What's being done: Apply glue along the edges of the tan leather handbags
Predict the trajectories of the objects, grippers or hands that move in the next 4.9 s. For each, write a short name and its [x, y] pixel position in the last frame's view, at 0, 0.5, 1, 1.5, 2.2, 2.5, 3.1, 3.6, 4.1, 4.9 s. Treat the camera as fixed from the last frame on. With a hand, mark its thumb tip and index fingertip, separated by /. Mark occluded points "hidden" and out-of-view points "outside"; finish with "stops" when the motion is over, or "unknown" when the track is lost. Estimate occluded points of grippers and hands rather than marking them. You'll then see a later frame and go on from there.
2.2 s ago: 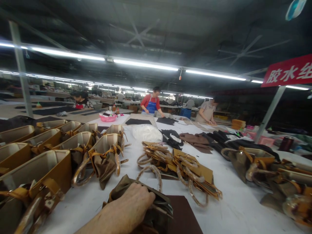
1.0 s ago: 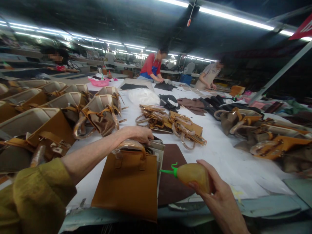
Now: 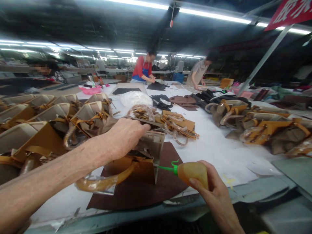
tan leather handbag with olive lining: [134, 155] [139, 165] [136, 177] [136, 177] [136, 182] [136, 183] [134, 189] [133, 197] [133, 198] [131, 200]
glue squeeze bottle with green nozzle: [192, 174] [192, 172] [188, 166] [188, 170] [188, 172] [188, 179] [191, 182] [192, 188] [189, 184] [192, 195]
left hand: [133, 135]/[141, 135] [139, 163]/[148, 159] [139, 169]/[146, 164] [141, 166]/[144, 164] [141, 165]/[144, 167] [140, 166]/[142, 168] [138, 169]/[142, 172] [132, 183]/[141, 184] [132, 183]/[142, 183] [135, 184]/[140, 185]
right hand: [193, 177]/[199, 165] [192, 174]/[196, 163] [188, 166]/[191, 159] [188, 170]/[191, 162] [188, 173]/[192, 165] [187, 179]/[191, 171] [190, 180]/[193, 173] [192, 187]/[194, 179] [188, 182]/[192, 176] [191, 192]/[192, 184]

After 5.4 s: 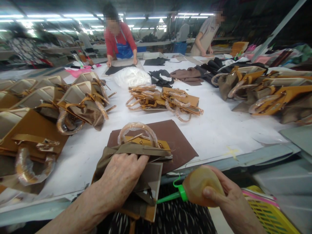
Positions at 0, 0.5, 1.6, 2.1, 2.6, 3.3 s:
tan leather handbag with olive lining: [133, 179] [133, 179] [133, 178] [133, 177] [133, 176] [137, 155]
glue squeeze bottle with green nozzle: [201, 187] [200, 180] [204, 192] [205, 205] [197, 181] [189, 161]
left hand: [136, 163]/[141, 164] [139, 163]/[142, 165] [137, 163]/[142, 163] [138, 161]/[142, 161] [137, 157]/[144, 157] [139, 145]/[144, 143]
right hand: [203, 187]/[200, 170] [198, 180]/[201, 165] [207, 190]/[202, 178] [208, 199]/[201, 189] [196, 184]/[202, 168] [190, 160]/[196, 150]

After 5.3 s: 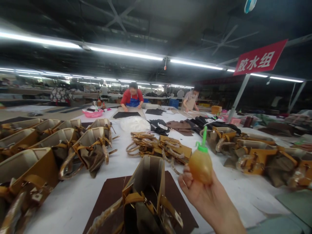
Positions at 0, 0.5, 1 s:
glue squeeze bottle with green nozzle: [201, 164] [165, 150] [161, 150]
right hand: [201, 164]/[195, 164] [170, 145]/[159, 153] [168, 146]/[159, 151]

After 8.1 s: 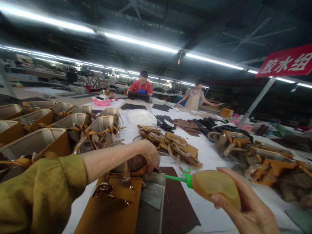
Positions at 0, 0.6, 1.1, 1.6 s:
tan leather handbag with olive lining: [124, 200] [124, 200] [124, 199] [127, 192]
glue squeeze bottle with green nozzle: [214, 188] [210, 189] [207, 188] [202, 190]
right hand: [214, 191]/[219, 173] [210, 192]/[214, 175] [208, 193]/[212, 174] [215, 197]/[203, 177]

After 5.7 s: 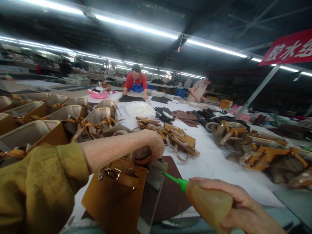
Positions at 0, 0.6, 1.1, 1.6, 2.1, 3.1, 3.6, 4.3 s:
tan leather handbag with olive lining: hidden [129, 184] [130, 186] [131, 187] [132, 187] [132, 187] [131, 188] [120, 191]
glue squeeze bottle with green nozzle: [207, 203] [204, 200] [198, 196] [204, 202] [196, 204] [187, 217] [179, 230] [179, 221]
right hand: [220, 214]/[206, 186] [218, 212]/[201, 185] [211, 208]/[196, 183] [213, 210]/[199, 186] [207, 214]/[192, 189] [195, 223]/[185, 200] outside/[178, 210] [183, 213]/[177, 203]

